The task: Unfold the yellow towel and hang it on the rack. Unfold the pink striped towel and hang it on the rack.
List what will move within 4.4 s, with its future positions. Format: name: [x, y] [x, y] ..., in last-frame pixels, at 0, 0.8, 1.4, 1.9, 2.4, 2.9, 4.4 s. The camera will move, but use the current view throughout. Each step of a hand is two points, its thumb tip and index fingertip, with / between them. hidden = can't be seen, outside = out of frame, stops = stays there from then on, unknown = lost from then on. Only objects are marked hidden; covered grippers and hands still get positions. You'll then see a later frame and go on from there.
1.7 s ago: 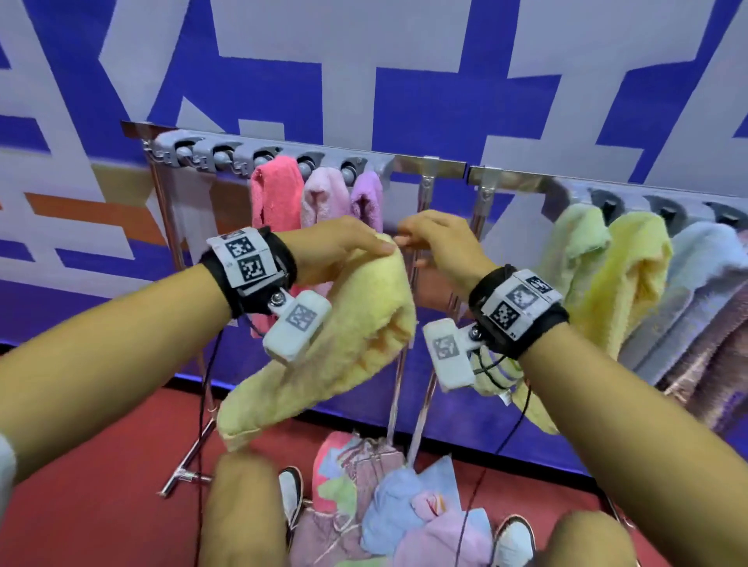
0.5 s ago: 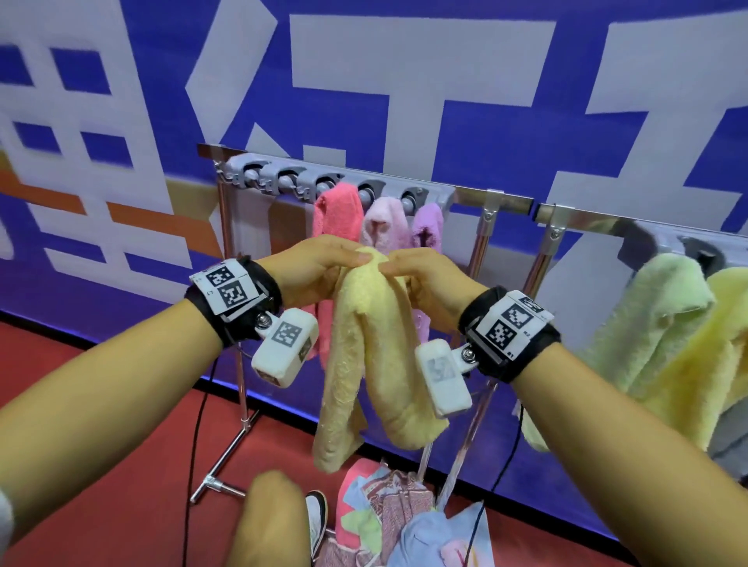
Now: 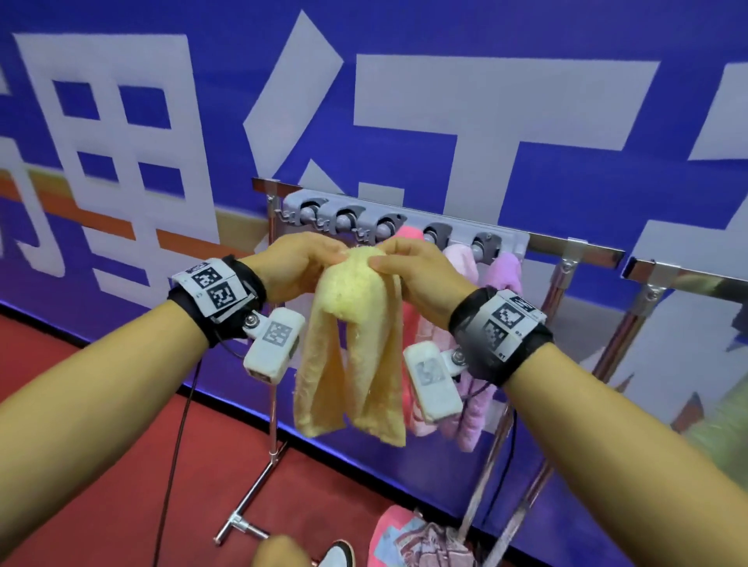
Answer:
plain pale yellow towel: [353, 339] [360, 292] [362, 313] [354, 332] [345, 340] [354, 336] [315, 376]
left hand: [351, 262]/[347, 268] [335, 187]/[347, 184] [346, 222]/[354, 218] [335, 267]/[354, 222] [327, 258]/[358, 226] [337, 250]/[363, 217] [522, 464]/[520, 398]
right hand: [362, 262]/[373, 265] [369, 207]/[351, 203] [377, 242]/[370, 246] [340, 272]/[362, 243] [328, 269]/[358, 239] [361, 245]/[359, 234] [545, 459]/[554, 406]

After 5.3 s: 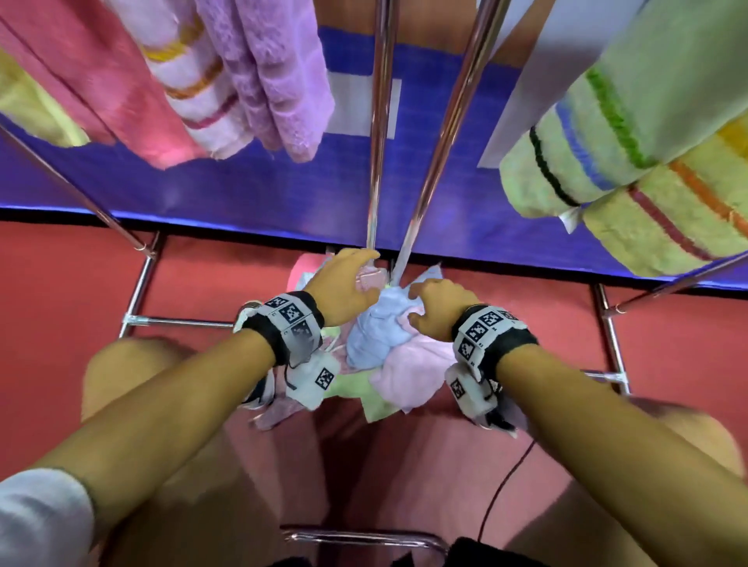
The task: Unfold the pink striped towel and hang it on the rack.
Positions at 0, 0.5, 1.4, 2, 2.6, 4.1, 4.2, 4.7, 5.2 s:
pink striped towel: [415, 368] [415, 368] [428, 337] [384, 340] [389, 355] [380, 395] [376, 405] [399, 381] [392, 393]
left hand: [377, 295]/[373, 260] [373, 315]/[374, 291] [358, 309]/[357, 298] [371, 336]/[371, 319] [372, 306]/[348, 303] [392, 359]/[396, 356] [396, 362]/[389, 366] [387, 363]/[368, 375] [379, 364]/[364, 368]
right hand: [410, 316]/[412, 299] [392, 356]/[394, 348] [400, 370]/[399, 360] [380, 316]/[377, 312] [412, 288]/[419, 316] [381, 380]/[374, 330] [371, 374]/[369, 335] [437, 321]/[438, 319] [426, 322]/[421, 328]

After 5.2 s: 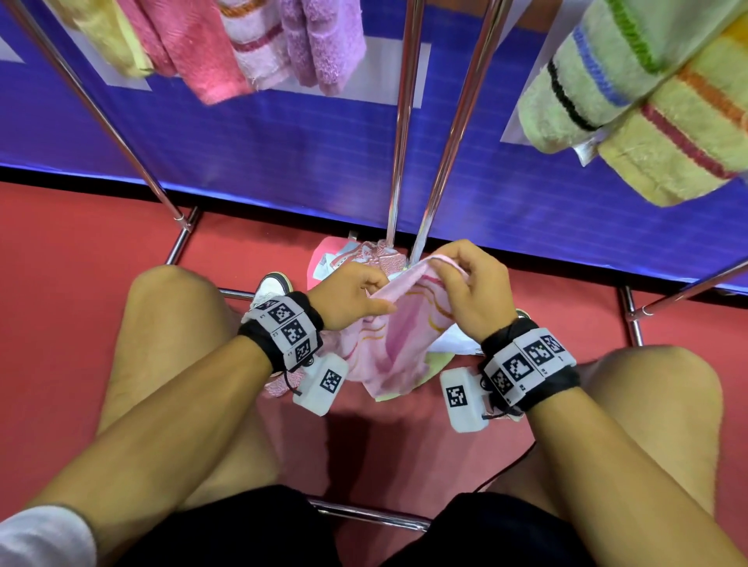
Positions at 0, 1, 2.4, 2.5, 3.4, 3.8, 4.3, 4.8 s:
pink striped towel: [400, 330] [405, 319] [398, 335] [398, 335] [397, 340] [393, 346] [388, 311] [388, 308]
left hand: [390, 308]/[374, 304] [317, 261]/[322, 267] [395, 279]/[407, 268] [393, 281]/[401, 268] [402, 297]/[401, 276] [392, 298]/[396, 282] [354, 255]/[352, 242] [337, 245]/[337, 237]
right hand: [438, 259]/[433, 265] [498, 265]/[495, 265] [410, 274]/[426, 284] [410, 278]/[416, 281] [403, 283]/[411, 291] [400, 292]/[408, 301] [437, 280]/[435, 280] [434, 270]/[445, 270]

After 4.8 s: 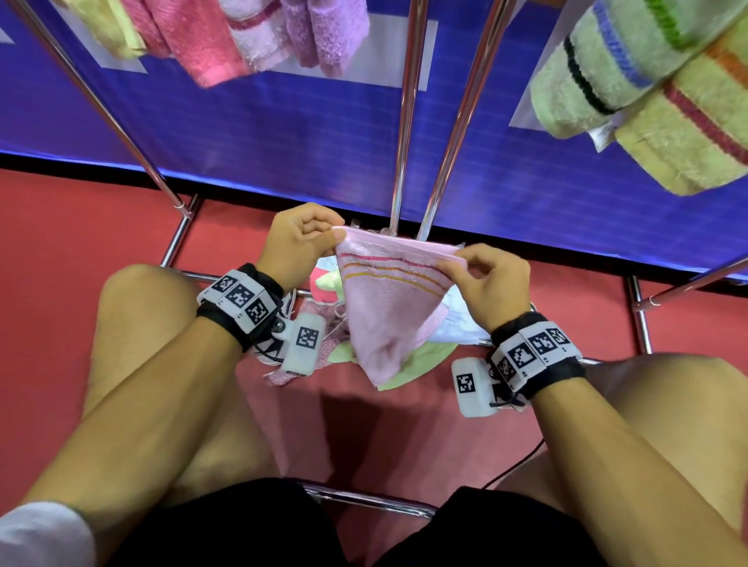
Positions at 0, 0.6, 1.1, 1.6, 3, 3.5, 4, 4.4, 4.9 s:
pink striped towel: [392, 299] [394, 294] [389, 294] [401, 201] outside outside outside outside outside
left hand: [340, 235]/[340, 227] [336, 221]/[334, 211] [333, 217]/[331, 207] outside unknown
right hand: [440, 261]/[450, 261] [454, 236]/[456, 243] [459, 213]/[465, 225] outside unknown

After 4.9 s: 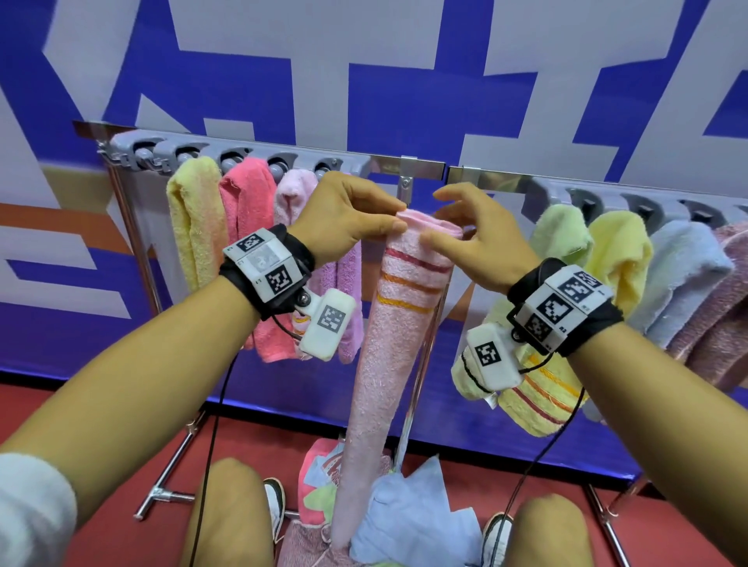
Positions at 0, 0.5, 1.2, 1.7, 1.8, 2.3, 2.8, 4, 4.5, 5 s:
pink striped towel: [383, 372] [395, 353] [427, 328] [358, 341] [354, 348] [361, 338] [374, 364] [498, 365] [654, 398] outside
left hand: [400, 230]/[402, 209] [404, 209]/[398, 188] [417, 337]/[407, 336] [404, 248]/[376, 261] [408, 259]/[383, 273] [374, 275]/[343, 288] [435, 236]/[407, 252] [531, 262]/[510, 284] [682, 276]/[652, 299] outside
right hand: [421, 236]/[429, 211] [410, 209]/[426, 179] [516, 106]/[521, 114] [426, 255]/[413, 228] [403, 273]/[371, 251] [402, 253]/[386, 251] [412, 268]/[399, 252] [515, 256]/[529, 275] [676, 270]/[666, 293] outside

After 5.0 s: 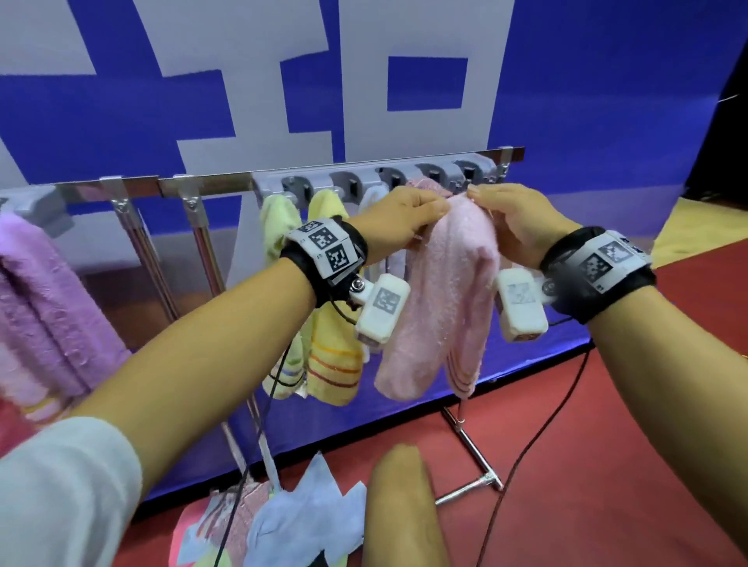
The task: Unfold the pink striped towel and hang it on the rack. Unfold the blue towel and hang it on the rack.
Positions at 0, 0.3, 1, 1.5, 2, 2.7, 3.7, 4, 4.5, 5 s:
pink striped towel: [446, 292] [497, 269] [478, 228] [468, 243] [469, 251] [474, 248] [465, 224] [465, 224] [465, 224] hidden
left hand: [448, 207]/[433, 227] [488, 197]/[495, 204] [455, 174]/[447, 184] [461, 175]/[475, 179] [467, 195]/[466, 176] [432, 222]/[446, 221] [297, 244]/[302, 203] [208, 358]/[214, 312] [173, 459]/[178, 416] [171, 516]/[165, 475]
right hand: [465, 198]/[447, 209] [520, 167]/[497, 189] [483, 154]/[489, 155] [474, 172]/[465, 173] [476, 189]/[478, 167] [478, 256]/[490, 249] [303, 244]/[314, 220] [203, 354]/[217, 328] [174, 452]/[189, 431] [223, 494]/[226, 470]

